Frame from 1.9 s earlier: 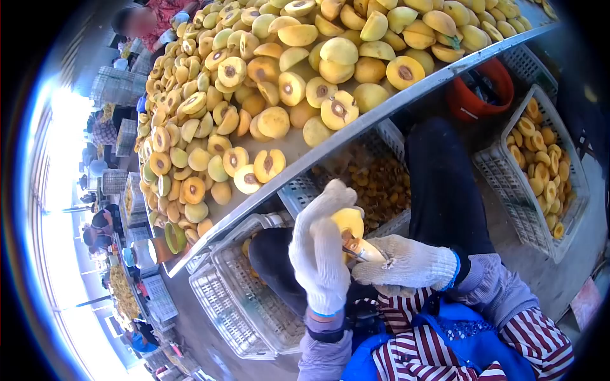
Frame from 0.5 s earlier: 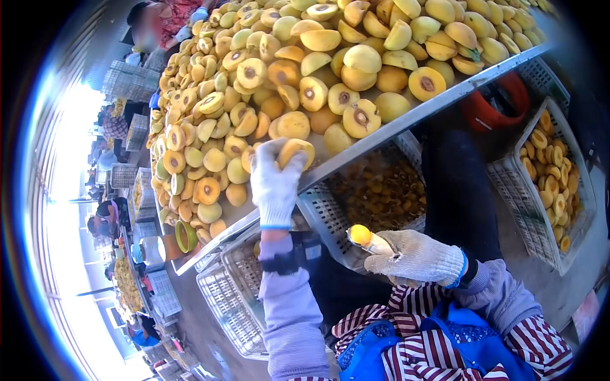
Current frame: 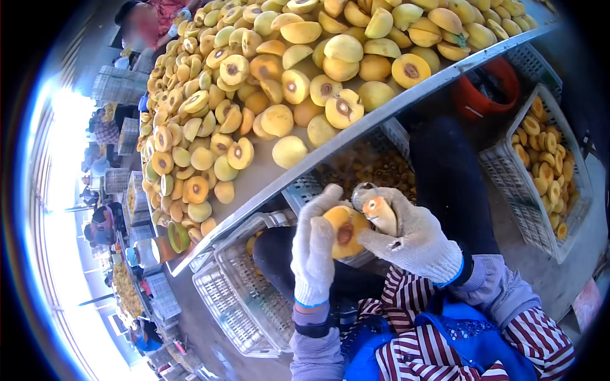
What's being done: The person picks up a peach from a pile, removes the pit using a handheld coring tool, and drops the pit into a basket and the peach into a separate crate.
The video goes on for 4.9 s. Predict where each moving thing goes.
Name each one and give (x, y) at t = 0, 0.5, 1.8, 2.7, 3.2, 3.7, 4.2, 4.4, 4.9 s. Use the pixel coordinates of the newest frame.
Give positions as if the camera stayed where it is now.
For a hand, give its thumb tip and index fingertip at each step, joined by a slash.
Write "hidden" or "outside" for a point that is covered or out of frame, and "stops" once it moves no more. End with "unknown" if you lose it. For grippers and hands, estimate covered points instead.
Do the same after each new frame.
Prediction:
wooden-handled loop coring tool: (377, 211) (369, 236) (396, 256) (391, 240) (368, 224) (364, 228) (369, 237) stops
golden peach half: (344, 231) (346, 220) (392, 233) (290, 237) hidden hidden hidden hidden hidden
pale yellow peach half: (289, 151) (289, 151) (289, 151) (289, 151) (285, 145) (282, 182) (332, 217) (343, 213) (346, 220)
left hand: (321, 221)/(330, 194) (311, 213)/(324, 186) (401, 245)/(383, 196) (249, 226)/(277, 196) (292, 139)/(266, 139) (262, 175)/(283, 145) (352, 213)/(324, 187) (317, 208)/(328, 181) (297, 220)/(333, 183)
right hand: (358, 234)/(366, 202) (356, 264)/(366, 238) (402, 279)/(394, 288) (399, 271)/(398, 284) (358, 252)/(368, 250) (357, 247)/(368, 234) (360, 252)/(376, 239) stops

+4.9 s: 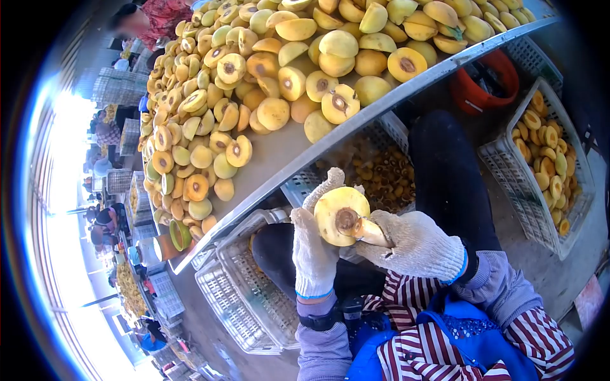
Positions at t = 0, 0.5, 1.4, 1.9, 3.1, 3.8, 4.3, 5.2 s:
wooden-handled loop coring tool: (367, 230) (365, 239) (383, 202) (372, 226) (396, 238) (403, 241) (389, 259) (357, 221)
pale yellow peach half: (341, 215) (341, 228) (344, 220) (333, 215) (380, 213) (392, 206) (368, 204) hidden
yellow peach half: (239, 151) (239, 151) (239, 151) (239, 151) (239, 151) (239, 151) (239, 151) (263, 144)
left hand: (290, 215)/(328, 178) (293, 234)/(328, 188) (331, 220)/(332, 188) (295, 216)/(314, 179) (393, 226)/(377, 178) (412, 211)/(399, 167) (316, 175)/(380, 161) (262, 140)/(242, 138)
right hand: (360, 250)/(368, 232) (359, 261)/(365, 240) (366, 225)/(374, 196) (359, 252)/(366, 224) (395, 270)/(400, 276) (407, 252)/(401, 271) (403, 285)/(398, 292) (346, 253)/(354, 253)

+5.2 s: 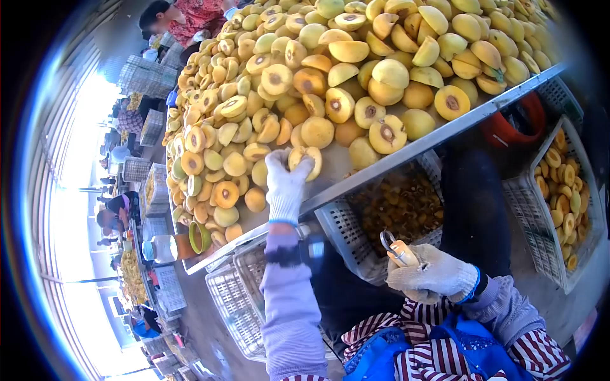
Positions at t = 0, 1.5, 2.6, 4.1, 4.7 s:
wooden-handled loop coring tool: (400, 252) (431, 260) (432, 270) (401, 264) (409, 275)
yellow peach half: (305, 162) (434, 235) (308, 266) hidden hidden
small orange peach half: (254, 199) (254, 199) (254, 199) (387, 252) (407, 255)
left hand: (306, 159)/(283, 153) (436, 232)/(435, 208) (280, 255)/(291, 234) (341, 235)/(389, 218) (386, 245)/(404, 230)
right hand: (388, 282)/(393, 282) (425, 287)/(435, 294) (436, 302)/(429, 309) (394, 281)/(398, 270) (402, 302)/(401, 305)

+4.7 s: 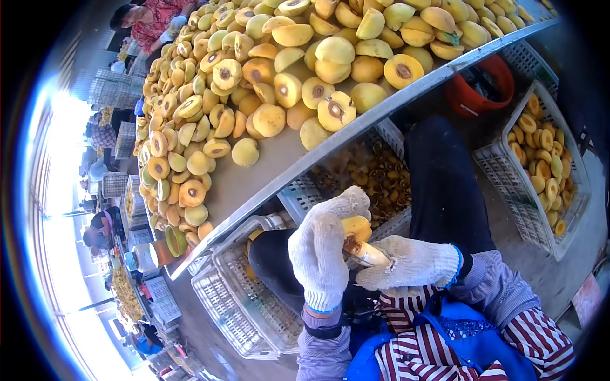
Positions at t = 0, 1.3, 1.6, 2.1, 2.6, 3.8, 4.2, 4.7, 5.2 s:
wooden-handled loop coring tool: (366, 252) (361, 225) (359, 228) (371, 230) (383, 212) (366, 231) (367, 232) (379, 237) (383, 268)
greenish-yellow peach half: (245, 152) (272, 170) (325, 209) (348, 206) (335, 216) (335, 215) (348, 212) (365, 220) (375, 262)
left hand: (324, 221)/(350, 204) (246, 183)/(266, 147) (288, 214)/(311, 176) (325, 218)/(316, 173) (328, 219)/(324, 187) (302, 224)/(309, 184) (327, 232)/(312, 191) (343, 214)/(346, 175) (348, 258)/(344, 212)
right hand: (359, 282)/(362, 286) (347, 252)/(357, 255) (349, 255)/(350, 244) (361, 260)/(367, 268) (366, 238)/(362, 227) (356, 251)/(364, 234) (349, 258)/(349, 245) (362, 269)/(374, 273) (379, 309)/(393, 310)

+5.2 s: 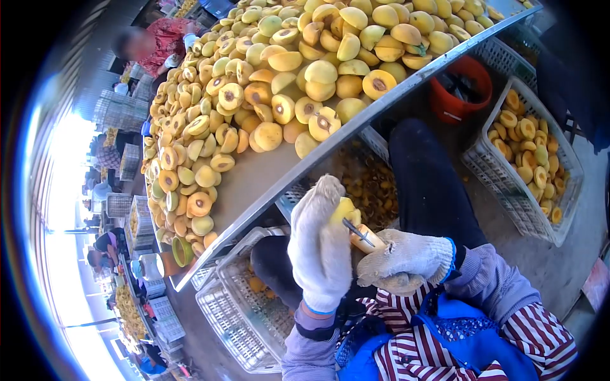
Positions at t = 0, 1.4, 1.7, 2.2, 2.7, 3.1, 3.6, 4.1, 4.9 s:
wooden-handled loop coring tool: (363, 238) (377, 231) (374, 237) (367, 250) (355, 230) (339, 237) (322, 243) (319, 230) (325, 219)
greenish-yellow peach half: (345, 214) (364, 203) (372, 201) (347, 207) hidden hidden hidden hidden hidden
orange peach half with pit: (199, 204) (199, 204) (199, 204) (199, 204) (199, 204) (199, 204) (199, 204) (208, 199) (281, 167)
left hand: (328, 222)/(324, 187) (371, 199)/(368, 177) (357, 206)/(364, 175) (308, 192)/(346, 172) (237, 276)/(230, 271) (329, 263)/(312, 238) (271, 235)/(252, 215) (205, 196)/(192, 199) (239, 132)/(228, 135)
right hand: (362, 276)/(377, 279) (386, 246)/(384, 263) (387, 253)/(380, 270) (366, 278)/(368, 280) (357, 268)/(366, 268) (340, 285)/(340, 275) (321, 266)/(333, 264) (316, 252)/(325, 250) (319, 244)/(332, 242)

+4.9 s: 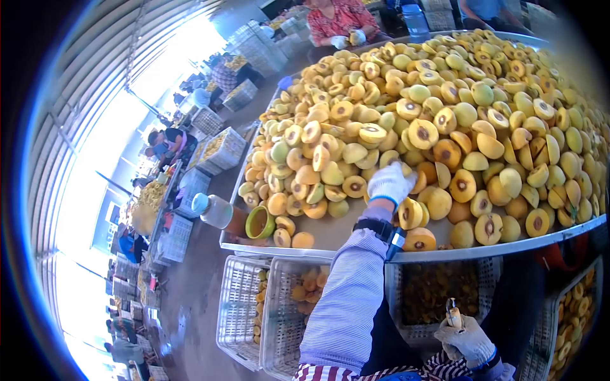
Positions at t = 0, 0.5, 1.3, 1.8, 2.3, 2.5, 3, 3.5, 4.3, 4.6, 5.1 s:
wooden-handled loop coring tool: (454, 315) (478, 310) (479, 323) (473, 328) (467, 333) (462, 337) (458, 340) (491, 328) (467, 338) (478, 339) (482, 333)
large yellow peach half: hidden (426, 232) (440, 340) (455, 344) (432, 316) (445, 316) (462, 326) (453, 331) (466, 327) (487, 330) (490, 316)
left hand: (414, 175)/(397, 167) (429, 251)/(416, 215) (439, 343)/(452, 310) (459, 345)/(467, 314) (430, 317)/(432, 286) (431, 311)/(440, 284) (448, 323)/(451, 290) (462, 333)/(454, 302) (454, 331)/(456, 299) (476, 354)/(477, 313) (483, 317)/(490, 294)
right hand: (436, 333)/(443, 335) (458, 325)/(461, 324) (466, 338)/(465, 334) (459, 338)/(466, 322) (461, 350)/(462, 335) (454, 353)/(463, 333) (448, 356)/(453, 343) (482, 342)/(472, 341) (459, 353)/(453, 348) (475, 346)/(461, 365) (480, 339)/(466, 363)

